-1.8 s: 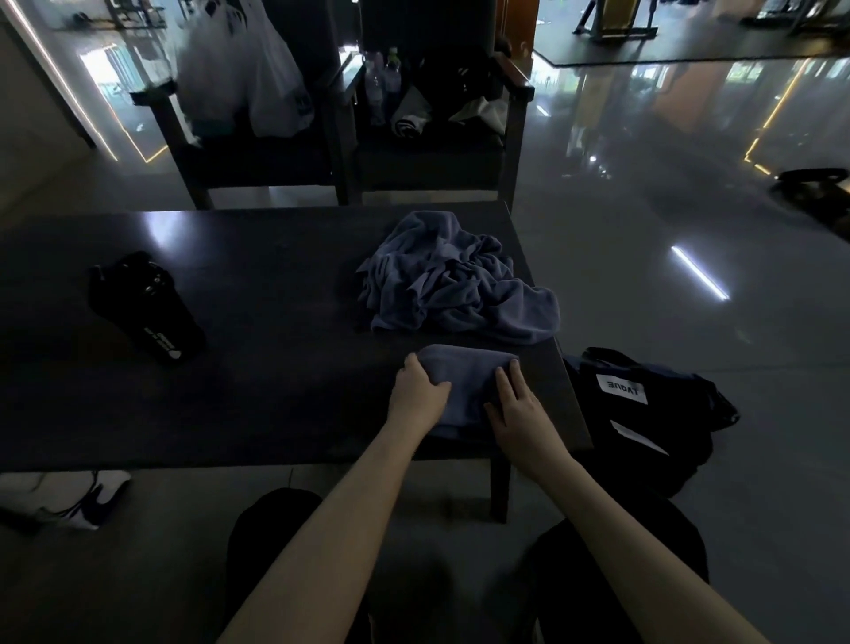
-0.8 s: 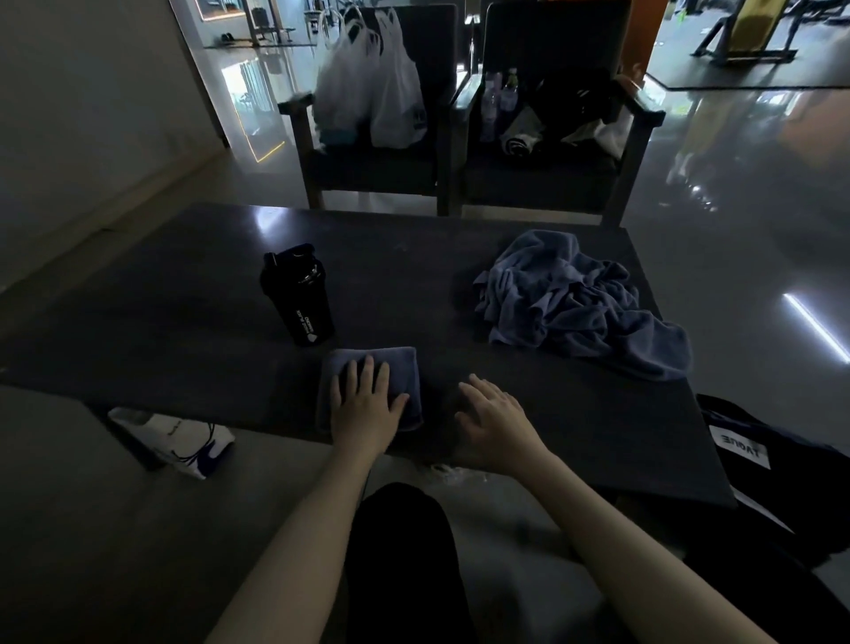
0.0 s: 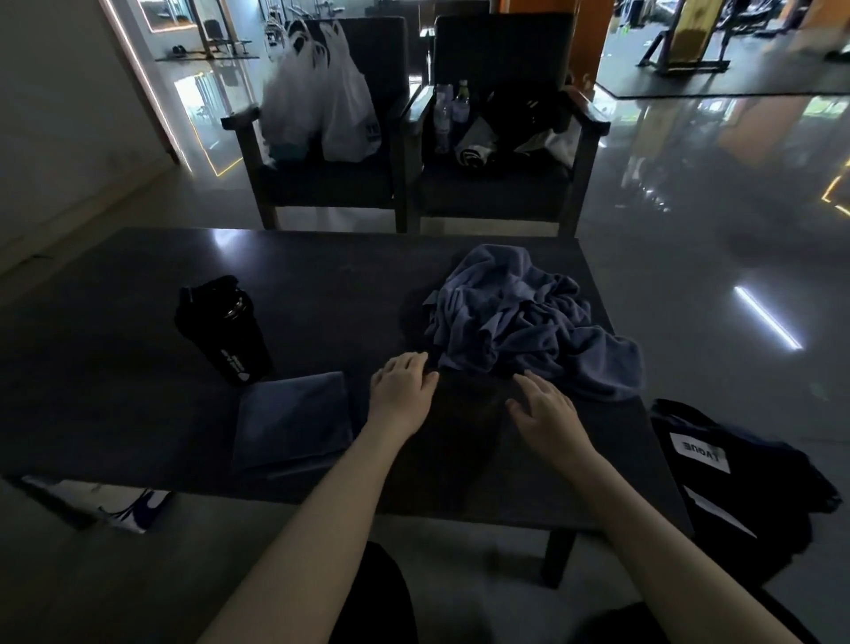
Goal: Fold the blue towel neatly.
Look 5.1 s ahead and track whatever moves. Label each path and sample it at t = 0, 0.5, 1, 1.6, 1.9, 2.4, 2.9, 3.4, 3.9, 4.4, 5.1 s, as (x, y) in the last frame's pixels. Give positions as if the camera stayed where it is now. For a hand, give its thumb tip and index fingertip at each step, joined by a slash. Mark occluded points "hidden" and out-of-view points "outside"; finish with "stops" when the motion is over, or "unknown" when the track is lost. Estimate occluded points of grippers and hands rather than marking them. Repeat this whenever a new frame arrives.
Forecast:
blue towel: (507, 308) (509, 301) (510, 306) (531, 324) (517, 326) (520, 322) (489, 312) (452, 296) (436, 343) (467, 304) (489, 401)
left hand: (433, 368)/(422, 348) (494, 346)/(497, 317) (491, 332)/(493, 317) (491, 311)/(493, 321) (479, 303)/(481, 305) (514, 321)/(496, 306) (456, 211)/(457, 228) (442, 149)/(451, 167) (415, 311)/(412, 293) (451, 250)/(434, 264) (492, 249)/(489, 257)
right hand: (508, 399)/(517, 370) (537, 350)/(539, 312) (551, 333)/(550, 339) (604, 314)/(612, 325) (581, 345)/(582, 343) (539, 376)/(546, 334) (528, 361)/(535, 326) (528, 323)/(541, 289) (529, 311)/(523, 305) (595, 150)/(578, 121) (550, 322)/(532, 281)

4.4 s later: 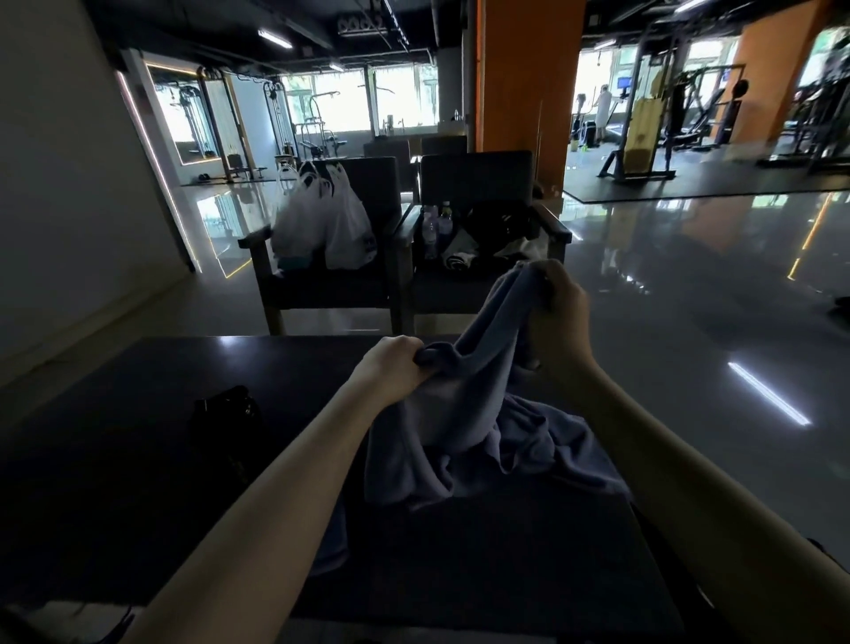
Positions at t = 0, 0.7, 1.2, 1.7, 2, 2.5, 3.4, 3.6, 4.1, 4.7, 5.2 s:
blue towel: (452, 405) (477, 512) (487, 499) (489, 548) (518, 537) (539, 504) (487, 463) (490, 452) (515, 494) (529, 503) (524, 526)
left hand: (433, 362)/(419, 375) (460, 367)/(458, 374) (396, 424)/(411, 418) (480, 423)/(482, 416) (464, 413)/(464, 411) (472, 467)/(469, 480) (404, 363)/(406, 363) (414, 350)/(413, 353) (438, 411)/(428, 406) (495, 550)/(468, 540) (454, 519)/(445, 526)
right hand: (534, 289)/(519, 269) (513, 424)/(497, 389) (548, 396)/(527, 400) (468, 439)/(465, 433) (501, 437)/(499, 440) (575, 359)/(568, 393) (562, 372)/(568, 400) (555, 362)/(559, 388) (542, 392)/(547, 390) (561, 517)/(560, 512) (585, 504)/(577, 508)

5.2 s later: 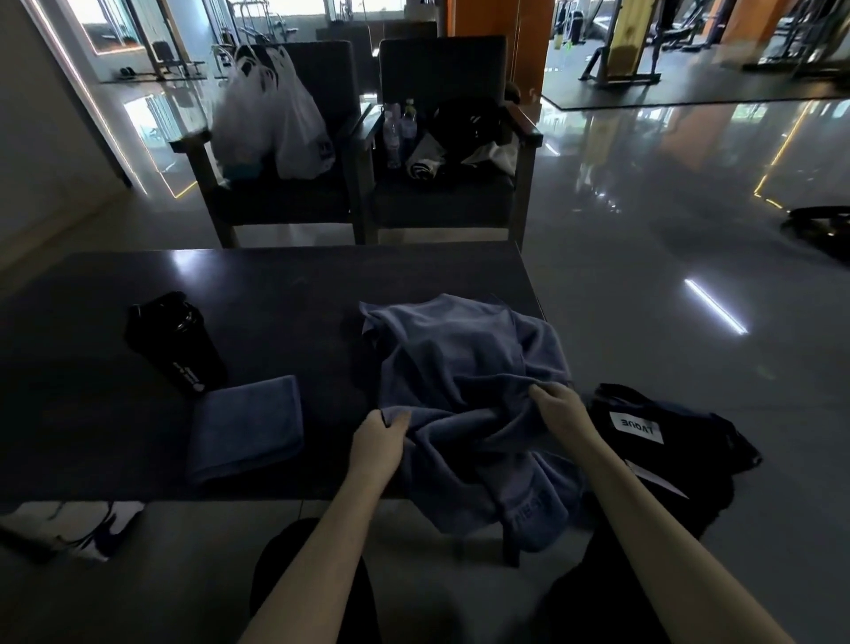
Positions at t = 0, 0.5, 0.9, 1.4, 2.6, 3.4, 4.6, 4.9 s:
blue towel: (471, 412) (464, 423) (465, 436) (473, 494) (461, 483) (453, 416) stops
left hand: (405, 409)/(398, 416) (413, 493)/(399, 463) (452, 545)/(442, 526) (465, 595)/(468, 595) (331, 587)/(340, 504) (363, 384)/(366, 412) (385, 507)/(375, 501) (378, 488)/(378, 501)
right hand: (529, 390)/(522, 395) (548, 471)/(561, 473) (555, 477)/(549, 494) (614, 518)/(599, 535) (609, 515)/(597, 498) (544, 352)/(549, 386) (526, 505)/(561, 476) (563, 496)/(571, 483)

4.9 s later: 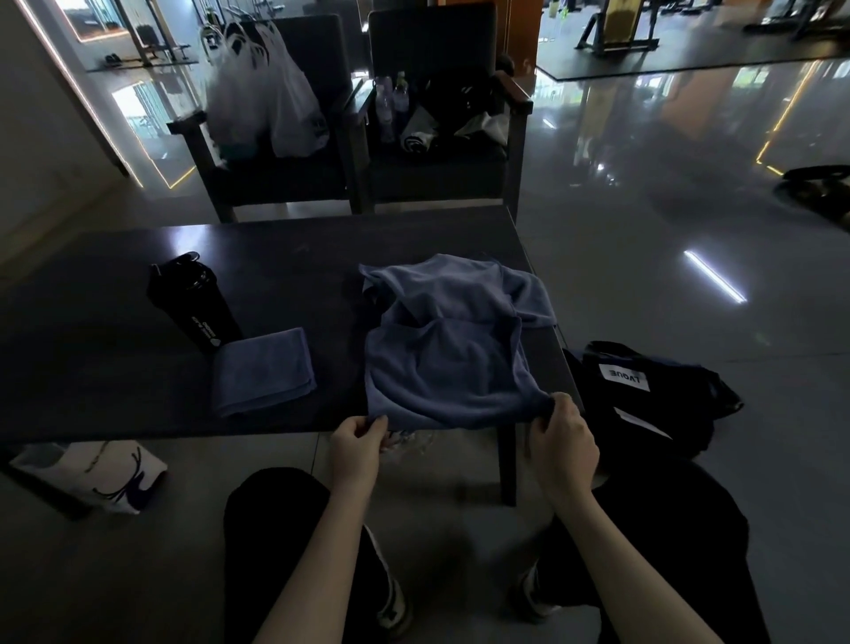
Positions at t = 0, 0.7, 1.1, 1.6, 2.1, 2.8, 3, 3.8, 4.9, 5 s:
left hand: (382, 415)/(383, 426) (379, 409)/(382, 419) (361, 407)/(366, 422) (360, 409)/(361, 435) (368, 444)/(364, 456) (362, 374)/(363, 374) (366, 336)/(367, 339) (370, 312)/(369, 313) (371, 274)/(359, 273) (374, 277)/(364, 273)
right hand: (545, 416)/(553, 405) (526, 397)/(530, 402) (558, 412)/(546, 407) (565, 411)/(560, 422) (555, 425)/(560, 426) (531, 363)/(533, 363) (518, 323)/(520, 332) (516, 293)/(512, 297) (485, 261)/(492, 261) (480, 262)/(489, 260)

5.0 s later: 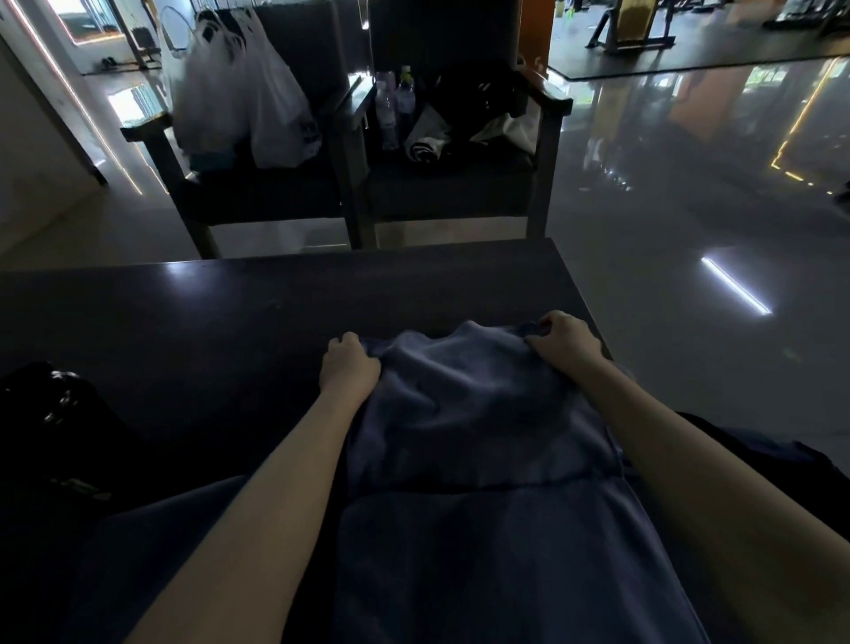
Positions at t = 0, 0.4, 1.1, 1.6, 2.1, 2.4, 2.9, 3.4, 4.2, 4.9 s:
blue towel: (489, 489) (491, 487) (513, 560) outside outside (517, 642) (514, 633) (512, 628) outside outside
left hand: (370, 356)/(355, 346) (372, 345)/(356, 332) (335, 435)/(331, 442) (337, 563)/(332, 598) outside outside outside outside outside (329, 638)/(330, 640)
right hand: (530, 334)/(540, 328) (553, 332)/(560, 347) (624, 409)/(629, 428) (713, 542)/(710, 558) outside outside outside outside outside (701, 634)/(693, 634)

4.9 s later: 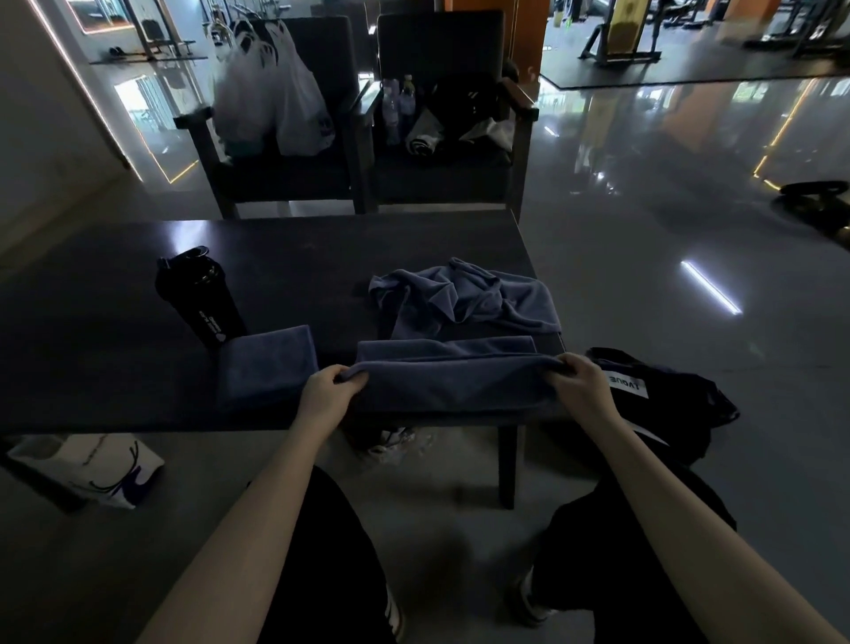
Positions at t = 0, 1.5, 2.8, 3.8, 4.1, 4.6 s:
blue towel: (452, 378) (447, 370) (448, 375) (457, 377) (481, 371) (491, 368)
left hand: (364, 371)/(364, 379) (369, 324)/(358, 337) (416, 368)/(393, 343) (409, 358)/(373, 321) (470, 357)/(461, 346) (500, 383)/(511, 377)
right hand: (544, 373)/(540, 373) (531, 343)/(539, 352) (477, 366)/(494, 339) (487, 378)/(496, 350) (513, 368)/(502, 368) (499, 357)/(509, 372)

